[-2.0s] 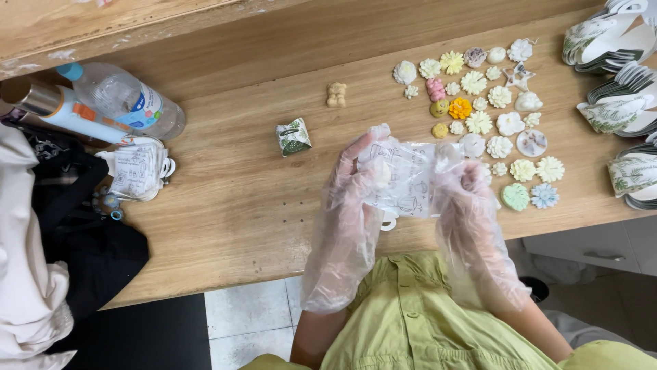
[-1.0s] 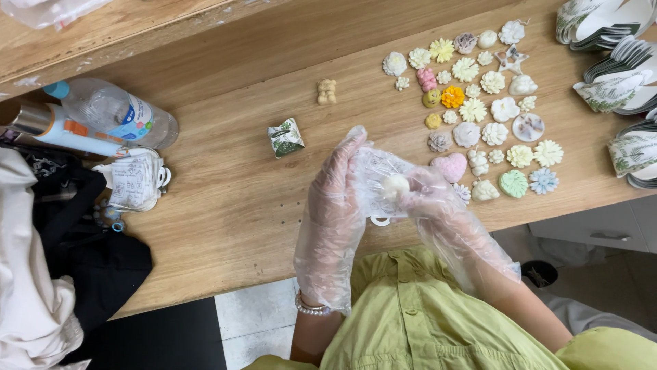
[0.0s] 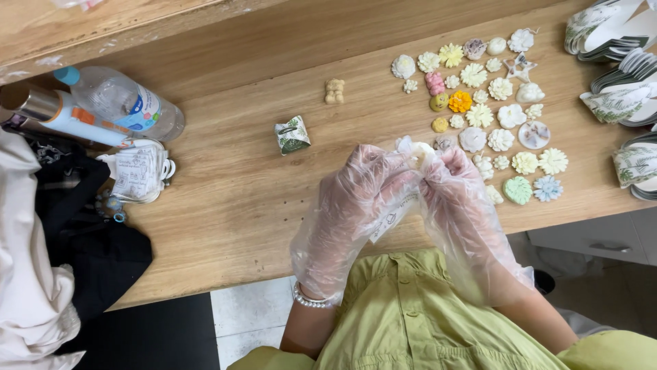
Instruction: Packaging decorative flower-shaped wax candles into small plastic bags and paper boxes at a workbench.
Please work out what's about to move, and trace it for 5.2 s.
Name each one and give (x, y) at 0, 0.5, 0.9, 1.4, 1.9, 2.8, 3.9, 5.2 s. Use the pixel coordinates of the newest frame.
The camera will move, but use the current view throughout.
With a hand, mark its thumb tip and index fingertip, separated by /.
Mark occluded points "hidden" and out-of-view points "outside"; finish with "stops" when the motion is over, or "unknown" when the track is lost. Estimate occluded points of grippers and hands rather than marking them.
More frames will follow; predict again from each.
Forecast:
round white rose-shaped candle: (422, 155) (428, 161) (430, 173) (435, 177) (453, 149) (435, 179) (413, 164) (423, 176)
small printed plastic bag: (390, 214) (399, 211) (397, 225) (407, 227) (399, 229) (407, 236) (392, 244) (405, 241)
left hand: (411, 180)/(406, 157) (420, 180)/(415, 163) (420, 183)/(415, 172) (422, 187)/(415, 178) (409, 188)/(399, 179) (426, 185)/(422, 177) (404, 198)/(381, 148) (414, 211)/(402, 158)
right hand: (433, 158)/(436, 161) (430, 176)/(444, 171) (426, 194)/(445, 181) (430, 195)/(435, 165) (470, 158)/(454, 131) (435, 199)/(438, 165) (439, 161)/(414, 138) (411, 204)/(441, 173)

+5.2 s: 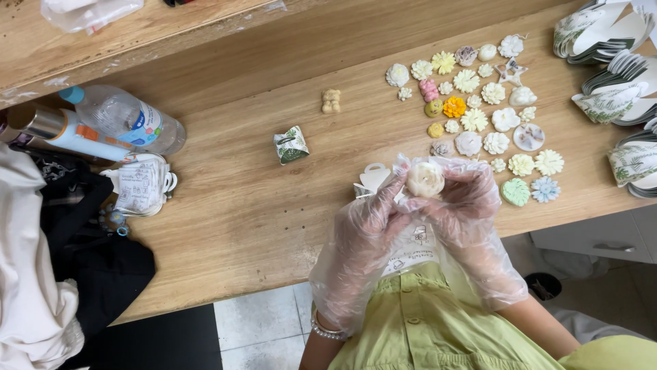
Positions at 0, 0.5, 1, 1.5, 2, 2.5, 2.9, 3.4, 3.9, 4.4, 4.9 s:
round white rose-shaped candle: (425, 179) (411, 175) (415, 174) (422, 165) (430, 167) (434, 160) (426, 161) (423, 164) (415, 154) (416, 154) (412, 150)
small printed plastic bag: (411, 243) (411, 238) (405, 244) (415, 238) (416, 241) (419, 235) (419, 234) (422, 237) (420, 230) (410, 224) (407, 218)
left hand: (418, 213)/(404, 161) (416, 197)/(398, 147) (405, 192)/(404, 155) (421, 196)/(410, 153) (418, 190)/(410, 141) (420, 192)/(414, 151) (416, 188)/(407, 151) (407, 180)/(412, 184) (407, 163)/(411, 173) (414, 178)/(400, 176) (411, 174)/(399, 173)
right hand: (415, 206)/(442, 175) (433, 192)/(433, 180) (428, 196)/(427, 166) (430, 180)/(443, 162) (439, 185)/(431, 154) (439, 181)/(449, 153) (436, 181)/(435, 150) (434, 176)/(438, 169) (422, 164)/(423, 156) (438, 152)/(426, 146) (425, 152)/(414, 145)

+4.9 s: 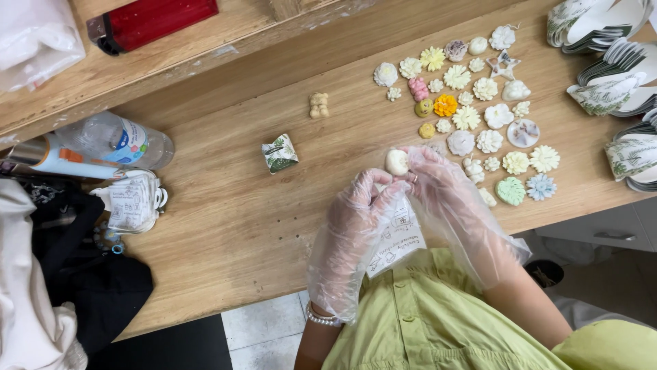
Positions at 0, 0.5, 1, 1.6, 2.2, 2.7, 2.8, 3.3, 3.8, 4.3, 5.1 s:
round white rose-shaped candle: (397, 161) (403, 112) (399, 120) stops
small printed plastic bag: (395, 232) (362, 258) (367, 255) (382, 242) (389, 238) (373, 245) (348, 221) (358, 204) (390, 189) (425, 183) (430, 188)
left hand: (398, 187)/(386, 185) (348, 217)/(347, 218) (367, 231)/(357, 215) (387, 221)/(368, 190) (359, 220)/(361, 225) (358, 228)/(351, 229) (328, 214)/(336, 222) (336, 210)/(340, 200) (358, 187)/(363, 180) (429, 179)/(404, 134) (376, 179)/(372, 172)
right hand: (414, 159)/(403, 151) (401, 113)/(407, 108) (395, 115)/(405, 118) (379, 202)/(374, 199) (404, 200)/(404, 197) (384, 188)/(380, 175) (413, 163)/(420, 138) (399, 207)/(407, 171) (439, 149)/(432, 152) (474, 103)/(469, 98) (468, 162)/(460, 147)

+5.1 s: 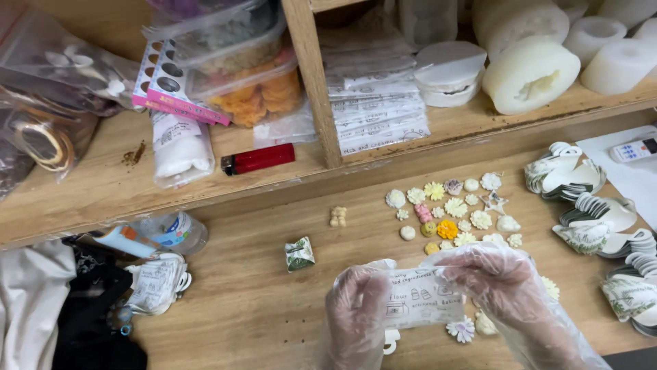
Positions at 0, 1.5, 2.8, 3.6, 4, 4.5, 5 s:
unfolded white petal-shaped paper box: (390, 335) (390, 335) (365, 315) outside outside (619, 278) (626, 285)
left hand: (379, 282)/(376, 276) (356, 310)/(357, 308) (351, 322)/(339, 304) (477, 337)/(465, 306) (474, 331)/(466, 307) (482, 327)/(474, 312) (473, 322)/(466, 309)
right hand: (454, 278)/(447, 265) outside (388, 324)/(388, 292) (651, 308)/outside outside (619, 283)/(636, 275) (649, 286)/outside

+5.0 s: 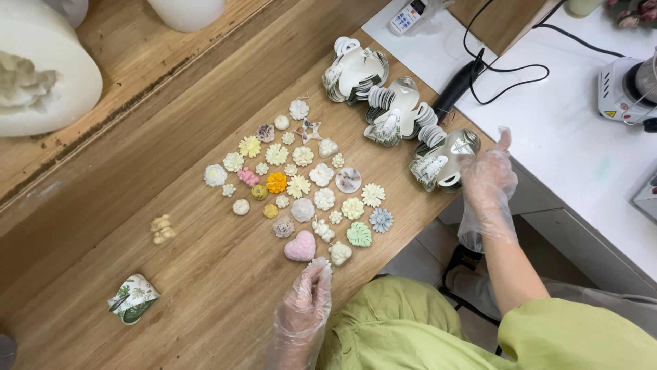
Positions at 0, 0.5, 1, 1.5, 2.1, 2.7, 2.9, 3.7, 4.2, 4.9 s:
small green leaf-print gift box: (133, 299) (133, 299) (133, 299) (133, 299) (185, 301) (243, 303) (260, 301) (262, 297) (262, 295) (258, 304)
left hand: (326, 276)/(319, 264) (328, 273)/(323, 262) (204, 311)/(152, 306) (140, 306)/(85, 284) (208, 305)/(184, 281) (271, 305)/(251, 272) (277, 304)/(254, 276) (271, 308)/(248, 289) stops
right hand: (462, 154)/(514, 129) (448, 154)/(449, 148) (351, 206)/(350, 199) (274, 312)/(264, 311) (242, 351)/(223, 323) (229, 329)/(226, 305) (258, 292)/(264, 285) (274, 284)/(279, 278) (271, 284)/(277, 280) (272, 279)/(272, 278)

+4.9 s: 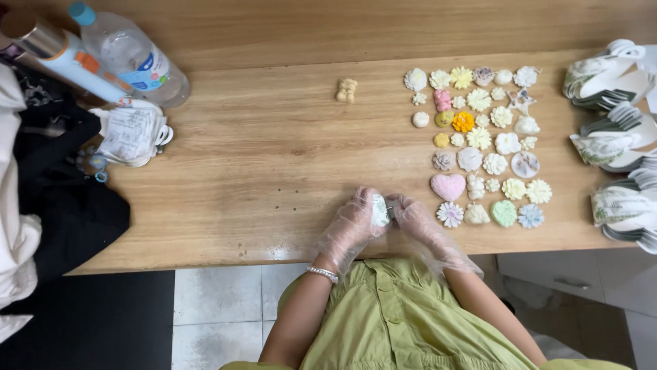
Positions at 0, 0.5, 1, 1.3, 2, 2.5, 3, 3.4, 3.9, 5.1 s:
small green leaf-print gift box: (381, 211) (356, 204) (339, 207) (340, 207) (329, 211) (344, 203) (351, 202) (350, 201) (352, 200) (358, 206)
white candle wrapped in printed plastic: hidden hidden hidden (336, 207) hidden hidden (348, 199) (347, 198) hidden (337, 201)
left hand: (390, 224)/(378, 193) (354, 212)/(342, 177) (330, 203)/(326, 191) (328, 207)/(325, 200) (323, 217)/(323, 216) (327, 210)/(324, 210) (308, 201)/(304, 209) (314, 205)/(310, 210) (315, 208)/(311, 211) (327, 194)/(339, 184)
right hand: (392, 201)/(386, 201) (395, 199)/(389, 206) (372, 215)/(372, 213) (356, 210)/(368, 196) (335, 209)/(342, 197) (352, 204)/(347, 198) (379, 203)/(377, 209) (375, 199)/(376, 192) (334, 219)/(351, 189) (351, 209)/(358, 191)

